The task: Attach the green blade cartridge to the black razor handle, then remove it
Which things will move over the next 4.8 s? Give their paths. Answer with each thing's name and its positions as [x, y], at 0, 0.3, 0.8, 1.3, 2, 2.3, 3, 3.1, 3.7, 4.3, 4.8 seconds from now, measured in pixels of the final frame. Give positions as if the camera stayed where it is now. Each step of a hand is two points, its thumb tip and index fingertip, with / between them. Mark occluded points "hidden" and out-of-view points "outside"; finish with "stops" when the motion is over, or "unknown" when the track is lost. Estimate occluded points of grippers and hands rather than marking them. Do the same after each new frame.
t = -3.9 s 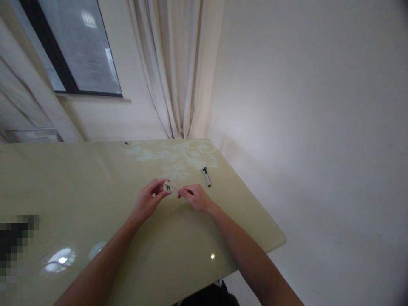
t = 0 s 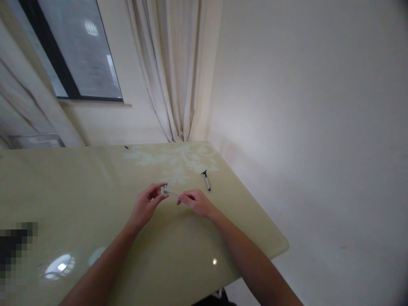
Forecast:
slim toothbrush with dark bristles: [178, 196] [177, 194] [182, 191] [181, 192] [183, 189] [182, 188] [180, 189] stops

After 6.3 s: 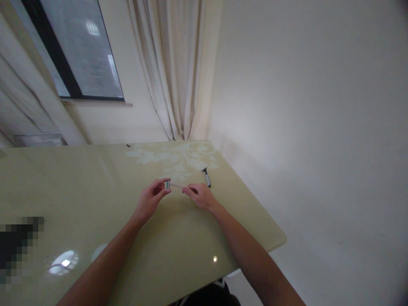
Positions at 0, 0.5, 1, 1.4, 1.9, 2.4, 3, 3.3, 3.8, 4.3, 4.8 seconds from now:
right hand: [181, 189]/[181, 196] [180, 190]/[181, 197] [182, 187]/[185, 196] [182, 186]/[183, 194] [180, 188]/[186, 198] [180, 188]/[191, 198] stops

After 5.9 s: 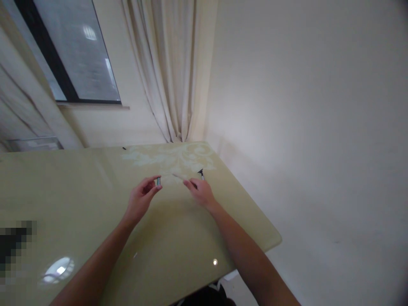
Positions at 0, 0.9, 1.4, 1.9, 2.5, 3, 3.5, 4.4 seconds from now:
green blade cartridge: [159, 181] [191, 180] [193, 178] [194, 179] [193, 177] [134, 191] [128, 191] [127, 193]
slim toothbrush with dark bristles: [184, 180] [216, 175] [216, 176] [217, 179] [217, 179] [217, 179] [217, 179] [176, 182]
black and silver razor handle: [202, 175] [202, 175] [202, 175] [202, 175] [203, 176] [187, 181] [146, 186] [142, 190]
left hand: [162, 185]/[162, 178] [196, 181]/[192, 177] [193, 181]/[193, 175] [180, 186]/[183, 193] [194, 181]/[194, 177] [134, 193]/[134, 190] [130, 193]/[130, 189] [146, 197]/[142, 204]
right hand: [184, 181]/[189, 191] [217, 178]/[215, 177] [217, 177]/[216, 175] [205, 175]/[207, 185] [202, 179]/[202, 179] [189, 183]/[188, 182] [147, 190]/[148, 186] [180, 184]/[178, 182]

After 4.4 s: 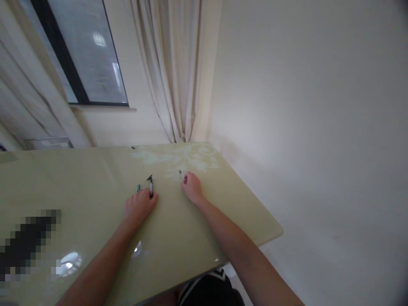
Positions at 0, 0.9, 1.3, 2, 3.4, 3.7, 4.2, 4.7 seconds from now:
slim toothbrush with dark bristles: [184, 178] [165, 181] stops
black and silver razor handle: [151, 186] [149, 188] [150, 185] [151, 187] [176, 184] [184, 182] [177, 189] [179, 193]
left hand: [155, 192]/[151, 200] [153, 194]/[147, 201] [150, 192]/[144, 203] [151, 192]/[144, 203] [175, 194]/[171, 199] [175, 189]/[172, 191] [170, 193]/[169, 183] [172, 198]/[173, 186]
right hand: [186, 181]/[184, 180] [165, 183]/[170, 183] [187, 182]/[193, 188] [189, 175]/[197, 184] [175, 182]/[175, 189] [181, 179]/[180, 184] [176, 192]/[175, 196] [177, 192]/[177, 201]

